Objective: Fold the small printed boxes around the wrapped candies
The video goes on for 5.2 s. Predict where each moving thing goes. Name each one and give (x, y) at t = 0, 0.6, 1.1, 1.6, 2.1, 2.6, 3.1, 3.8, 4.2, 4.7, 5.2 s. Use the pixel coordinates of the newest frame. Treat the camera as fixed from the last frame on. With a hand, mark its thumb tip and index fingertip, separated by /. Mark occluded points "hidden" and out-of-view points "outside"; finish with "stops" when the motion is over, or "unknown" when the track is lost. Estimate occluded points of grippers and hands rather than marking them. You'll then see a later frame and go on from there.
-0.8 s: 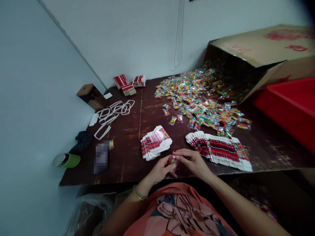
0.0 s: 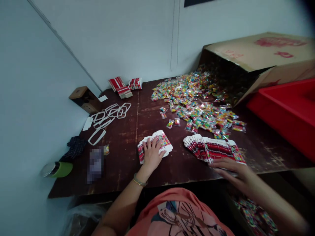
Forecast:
small colorful printed box: (164, 140) (167, 147) (169, 165) (178, 179) (184, 193) (181, 194) (178, 200) (161, 163) (166, 162) (169, 165) (174, 163)
pinkish wrapped candy: (177, 122) (177, 122) (177, 122) (177, 122) (177, 122) (177, 122) (177, 122) (166, 148) hidden hidden hidden
left hand: (164, 150)/(162, 139) (166, 158)/(165, 145) (174, 171)/(174, 163) (189, 181)/(184, 175) (182, 185)/(184, 180) (179, 184)/(182, 173) (178, 196)/(177, 174) (165, 167)/(164, 157) (173, 171)/(171, 160) (165, 156)/(173, 162) (175, 166)/(179, 161)
right hand: (218, 169)/(210, 166) (175, 151)/(173, 153) (172, 162)/(169, 157) (178, 173)/(178, 174) (189, 186)/(185, 180) (179, 177)/(178, 188) (175, 201)/(171, 199) (169, 146)/(165, 145) (170, 158)/(169, 159) (179, 158)/(175, 155) (179, 165)/(170, 163)

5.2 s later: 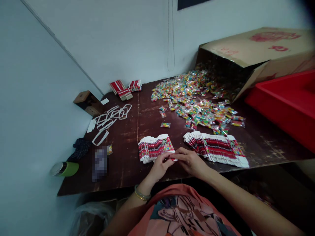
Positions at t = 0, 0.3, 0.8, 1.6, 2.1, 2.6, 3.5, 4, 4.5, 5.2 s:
small colorful printed box: (173, 159) (175, 160) (209, 176) hidden hidden hidden hidden hidden hidden hidden
small colorful printed box: (167, 144) (167, 144) (167, 144) (161, 155) (173, 171) (177, 172) (177, 186) (177, 183) (175, 182) (157, 170)
left hand: (174, 161)/(178, 157) (176, 162)/(181, 158) (186, 168)/(190, 163) (161, 159)/(166, 158) (181, 179)/(179, 175) (189, 180)/(183, 176) (176, 179)/(175, 163) (177, 181)/(179, 170) (174, 178)/(170, 163) (158, 174)/(159, 165)
right hand: (178, 161)/(169, 159) (179, 159)/(173, 156) (214, 168)/(205, 164) (167, 163)/(163, 160) (174, 174)/(176, 173) (182, 170)/(185, 173) (177, 178)/(178, 181) (175, 172)/(175, 175) (174, 172)/(171, 173) (167, 127)/(163, 127)

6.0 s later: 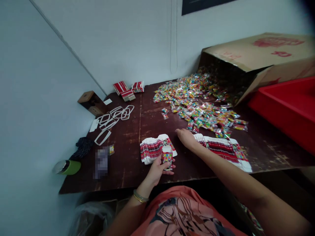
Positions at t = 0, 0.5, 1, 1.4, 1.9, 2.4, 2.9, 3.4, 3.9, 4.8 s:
small colorful printed box: (167, 159) (173, 162) (171, 161) (171, 162) (171, 160) (171, 161) (215, 174) hidden hidden hidden
small colorful printed box: (167, 142) (167, 142) (167, 142) (167, 142) (167, 142) (167, 142) (167, 142) (165, 143) (162, 141) (164, 165)
yellow wrapped candy: (177, 132) (171, 149) hidden hidden hidden hidden hidden hidden hidden hidden
left hand: (171, 163)/(169, 156) (178, 165)/(176, 157) (170, 156)/(174, 158) (170, 156)/(175, 159) (167, 152)/(175, 155) (173, 161)/(178, 158) (183, 167)/(184, 158) (169, 165)/(170, 166) (169, 163)/(171, 165) (171, 166)/(171, 162)
right hand: (178, 133)/(177, 134) (172, 144)/(168, 144) (173, 159)/(173, 156) (172, 157)/(172, 154) (179, 154)/(174, 152) (175, 158)/(170, 157) (220, 166)/(211, 160) (168, 150)/(162, 145) (170, 149)/(167, 145) (172, 166)/(166, 160)

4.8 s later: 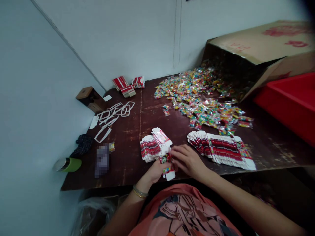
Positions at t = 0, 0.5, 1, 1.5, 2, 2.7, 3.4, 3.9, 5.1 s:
small colorful printed box: (167, 166) (180, 169) (186, 184) (184, 189) (181, 189) (168, 158) (173, 162) (177, 166) hidden
left hand: (174, 165)/(174, 161) (190, 175)/(184, 173) (186, 184)/(184, 176) (181, 179)/(182, 167) (182, 185)/(180, 168) (172, 162)/(170, 154) (175, 161)/(178, 158) (181, 166)/(184, 161) (169, 160)/(171, 157)
right hand: (175, 165)/(168, 159) (183, 168)/(182, 169) (190, 174)/(189, 174) (181, 174)/(184, 184) (183, 186)/(175, 185) (177, 140)/(177, 139) (174, 162)/(172, 159) (181, 163)/(174, 157) (174, 168)/(167, 162)

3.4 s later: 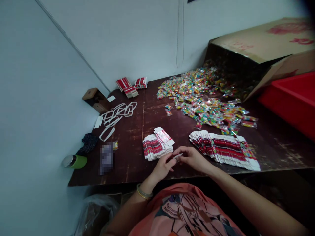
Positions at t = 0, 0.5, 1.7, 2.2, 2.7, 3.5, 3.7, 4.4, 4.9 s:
small colorful printed box: hidden hidden (166, 156) (179, 173) (188, 182) (183, 187) (184, 184) (179, 184) (162, 169)
left hand: (176, 158)/(178, 156) (182, 164)/(185, 159) (170, 158)/(172, 155) (189, 176)/(185, 173) (187, 181)/(185, 171) (178, 177)/(183, 169) (180, 178)/(184, 167) (181, 186)/(183, 168) (167, 168)/(168, 162)
right hand: (175, 159)/(173, 157) (181, 161)/(175, 154) (175, 166)/(168, 159) (180, 169)/(182, 171) (195, 170)/(196, 177) (176, 174)/(173, 176) (181, 173)/(176, 173) (180, 154)/(175, 156) (169, 118)/(167, 117)

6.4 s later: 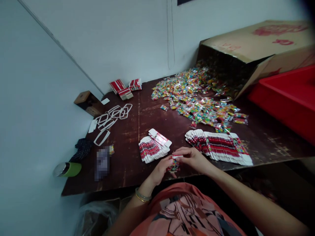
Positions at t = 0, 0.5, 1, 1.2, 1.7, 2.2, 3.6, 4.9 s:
small colorful printed box: (174, 165) (185, 168) hidden hidden hidden hidden hidden hidden
small colorful printed box: hidden hidden (169, 147) (167, 144) (174, 175) (184, 178) (184, 183) (172, 160)
left hand: (174, 160)/(180, 158) (182, 159)/(187, 158) (168, 158)/(172, 151) (161, 158)/(164, 158) (184, 173)/(183, 171) (192, 180)/(187, 177) (183, 182)/(184, 166) (178, 164)/(176, 155)
right hand: (176, 159)/(172, 157) (192, 161)/(186, 158) (185, 166)/(177, 152) (174, 156)/(169, 153) (174, 168)/(174, 167) (181, 170)/(181, 174) (183, 175)/(179, 177) (177, 153)/(174, 155)

